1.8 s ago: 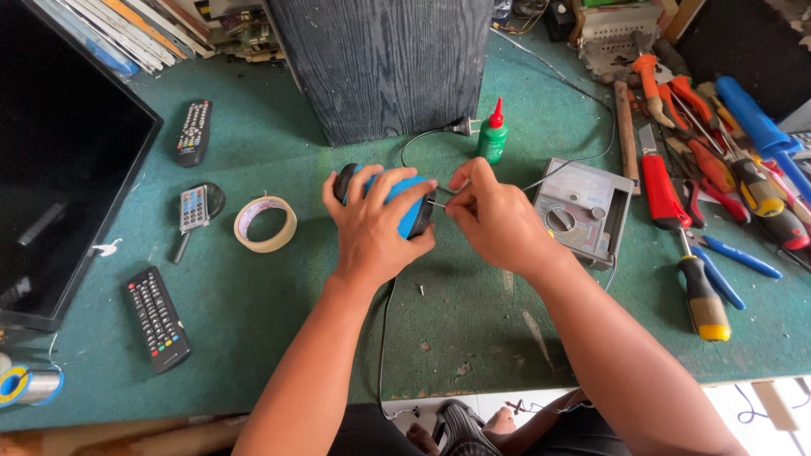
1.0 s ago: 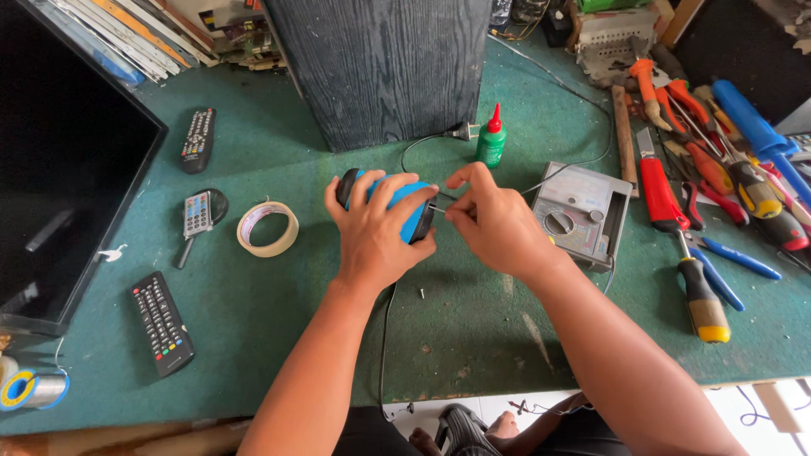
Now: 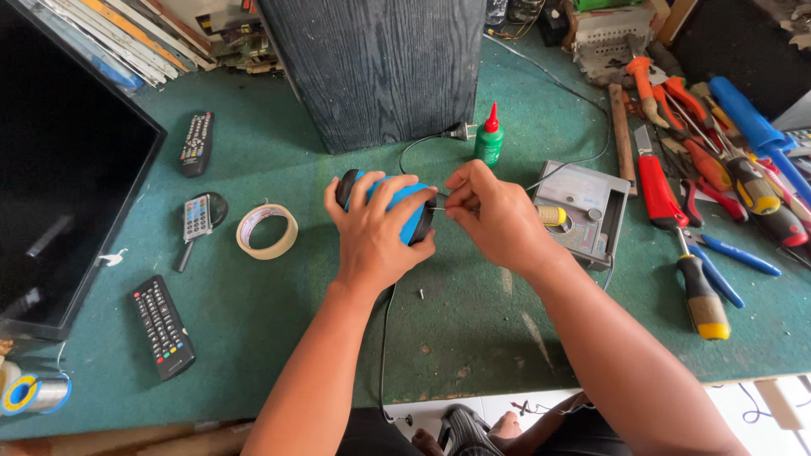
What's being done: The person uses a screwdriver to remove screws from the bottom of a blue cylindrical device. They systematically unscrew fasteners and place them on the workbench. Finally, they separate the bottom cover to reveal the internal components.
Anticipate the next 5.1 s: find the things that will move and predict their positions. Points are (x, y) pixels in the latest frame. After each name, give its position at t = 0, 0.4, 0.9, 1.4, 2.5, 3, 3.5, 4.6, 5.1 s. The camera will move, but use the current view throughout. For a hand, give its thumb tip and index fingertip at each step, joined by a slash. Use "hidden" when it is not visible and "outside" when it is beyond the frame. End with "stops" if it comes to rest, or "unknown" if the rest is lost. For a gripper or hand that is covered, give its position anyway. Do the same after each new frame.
blue and black cylindrical corded device: (385, 206) (385, 203) (357, 200) (356, 201) (403, 185) (318, 173) (340, 179) (351, 188) (358, 202)
small yellow and black screwdriver: (502, 213) (496, 213) (481, 210) (462, 187) (476, 180) (435, 237) (454, 189) (427, 214) (441, 205)
left hand: (427, 223)/(430, 194) (416, 232)/(436, 194) (396, 225)/(386, 174) (378, 206)/(360, 163) (428, 221)/(384, 150) (330, 170)/(275, 151) (363, 181)/(302, 151) (394, 203)/(345, 162) (400, 224)/(346, 169)
right hand: (455, 217)/(454, 188) (466, 207)/(461, 183) (466, 174)/(460, 171) (456, 184)/(452, 176) (443, 213)/(457, 158) (444, 273)/(419, 254) (456, 207)/(447, 180) (438, 217)/(432, 214) (467, 204)/(455, 199)

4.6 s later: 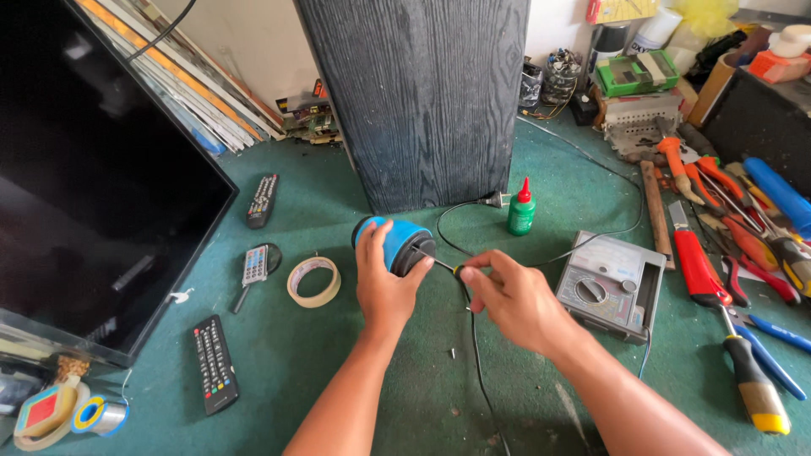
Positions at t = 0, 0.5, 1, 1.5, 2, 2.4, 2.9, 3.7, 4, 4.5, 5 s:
blue and black cylindrical corded device: (393, 246) (399, 259) (403, 258) (404, 258) (404, 259) (419, 260) (434, 271) (429, 264) (437, 271) (426, 265) (399, 258)
small yellow and black screwdriver: (461, 274) (474, 265) (479, 261) (479, 266) (482, 269) (480, 248) (492, 259) (481, 248) (485, 250) (477, 256) (471, 279)
left hand: (431, 262)/(390, 223) (436, 281)/(390, 229) (433, 274)/(415, 232) (433, 273)/(418, 231) (435, 274)/(417, 233) (434, 263)/(412, 228) (453, 271)/(432, 232) (439, 261)/(419, 226) (451, 270)/(432, 232) (439, 264)/(417, 228) (428, 273)/(414, 233)
right hand: (471, 277)/(466, 273) (499, 267)/(487, 261) (494, 252)/(493, 253) (482, 278)/(484, 267) (485, 284)/(486, 266) (496, 251)/(503, 228) (533, 258)/(563, 261) (513, 251)/(518, 231) (520, 252)/(529, 234) (514, 257)/(531, 241) (476, 289)/(479, 273)

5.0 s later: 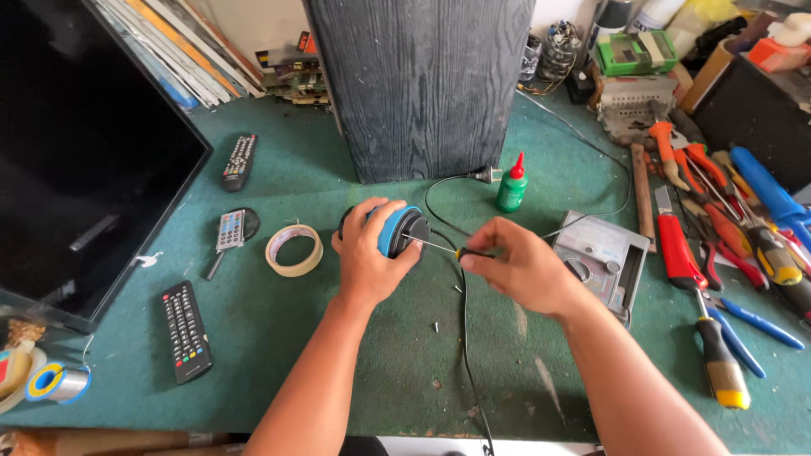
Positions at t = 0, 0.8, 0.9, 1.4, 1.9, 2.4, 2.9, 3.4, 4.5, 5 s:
blue and black cylindrical corded device: (387, 229) (391, 234) (393, 230) (392, 234) (400, 234) (399, 232) (393, 234) (395, 233) (434, 246) (438, 247)
small yellow and black screwdriver: (461, 255) (465, 257) (466, 256) (470, 258) (483, 259) (476, 249) (479, 247) (476, 229) (485, 247) (491, 249)
left hand: (416, 247)/(404, 204) (420, 250)/(412, 207) (421, 247)/(413, 209) (422, 253)/(413, 211) (431, 254)/(426, 213) (426, 249)/(419, 211) (425, 246)/(416, 207) (427, 243)/(412, 204) (448, 248)/(433, 207) (451, 249)/(437, 208)
right hand: (466, 265)/(469, 249) (472, 261)/(464, 253) (463, 265)/(465, 246) (475, 261)/(473, 260) (477, 273)/(487, 255) (472, 260)/(479, 236) (474, 264)/(478, 232) (507, 222)/(507, 210) (502, 270)/(526, 240) (515, 269)/(513, 246)

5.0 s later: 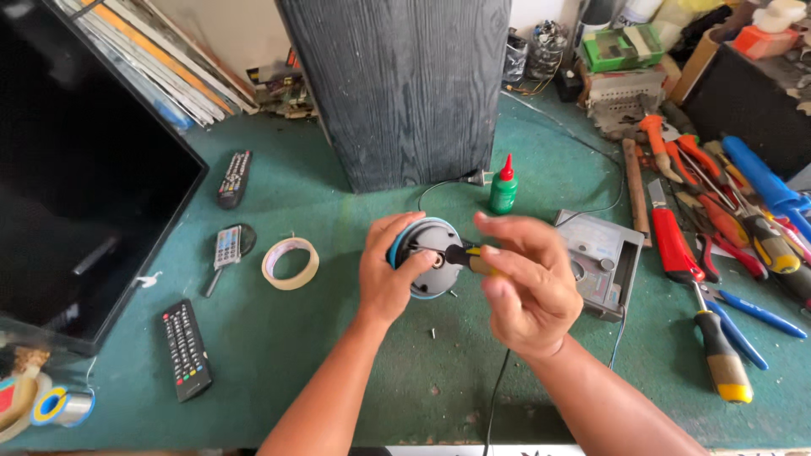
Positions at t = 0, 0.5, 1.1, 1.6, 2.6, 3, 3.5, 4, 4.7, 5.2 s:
right hand: (486, 275)/(484, 252) (484, 278)/(482, 245) (495, 285)/(486, 256) (495, 275)/(490, 254) (493, 288)/(494, 256) (500, 282)/(497, 246) (494, 269)/(500, 247) (491, 278)/(500, 236) (498, 261)/(510, 232) (506, 265)/(507, 218)

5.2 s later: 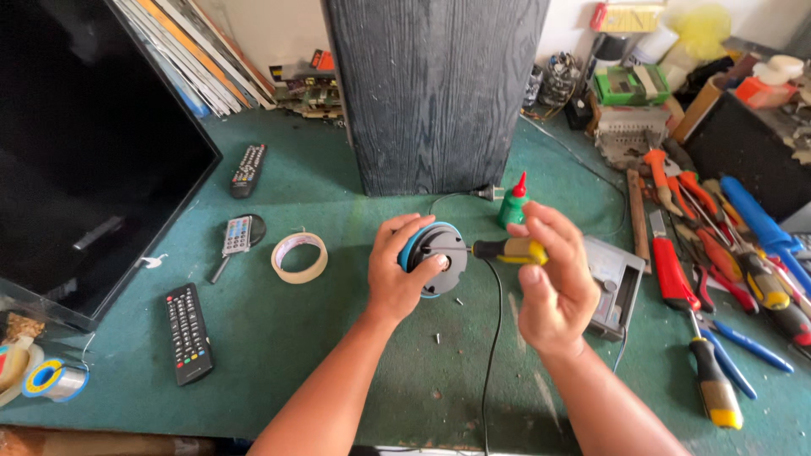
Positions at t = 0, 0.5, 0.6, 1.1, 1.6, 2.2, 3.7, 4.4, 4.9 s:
blue and black cylindrical corded device: (428, 256) (412, 250) (399, 242) (373, 229) (384, 231) (393, 233) (379, 233) (394, 232) (398, 233)
small yellow and black screwdriver: (490, 251) (471, 238) (473, 236) (474, 265) (479, 273) (477, 282) (494, 258) (493, 233) (482, 261)
left hand: (442, 259)/(428, 219) (426, 249)/(408, 212) (417, 247)/(401, 209) (409, 245)/(411, 213) (418, 247)/(429, 225) (430, 242)/(438, 228) (414, 256)/(401, 213) (405, 241)/(373, 194) (417, 249)/(385, 200)
right hand: (528, 268)/(530, 224) (508, 245)/(515, 212) (510, 243)/(510, 208) (470, 264)/(463, 265) (468, 284)/(471, 269) (456, 271)/(457, 274) (469, 249)/(468, 253) (491, 259)/(500, 228) (484, 271)/(481, 258)

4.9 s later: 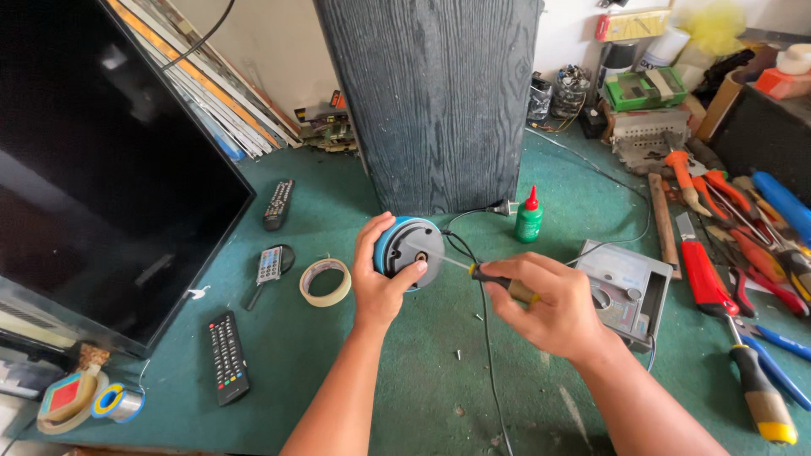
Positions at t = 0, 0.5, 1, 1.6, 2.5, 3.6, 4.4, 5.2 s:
small yellow and black screwdriver: (484, 274) (477, 278) (473, 279) (487, 287) (509, 295) (510, 296) (513, 281) (475, 271)
left hand: (425, 266)/(392, 222) (432, 265)/(404, 224) (428, 262)/(406, 228) (435, 277)/(433, 243) (448, 284)/(457, 248) (443, 277)/(456, 243) (417, 282)/(428, 241) (417, 262)/(393, 222)
right hand: (486, 284)/(482, 271) (488, 288)/(480, 276) (472, 282)/(474, 274) (485, 296)/(483, 283) (467, 288)/(476, 283) (464, 282)/(466, 280) (480, 266)/(488, 256) (480, 279)/(466, 261)

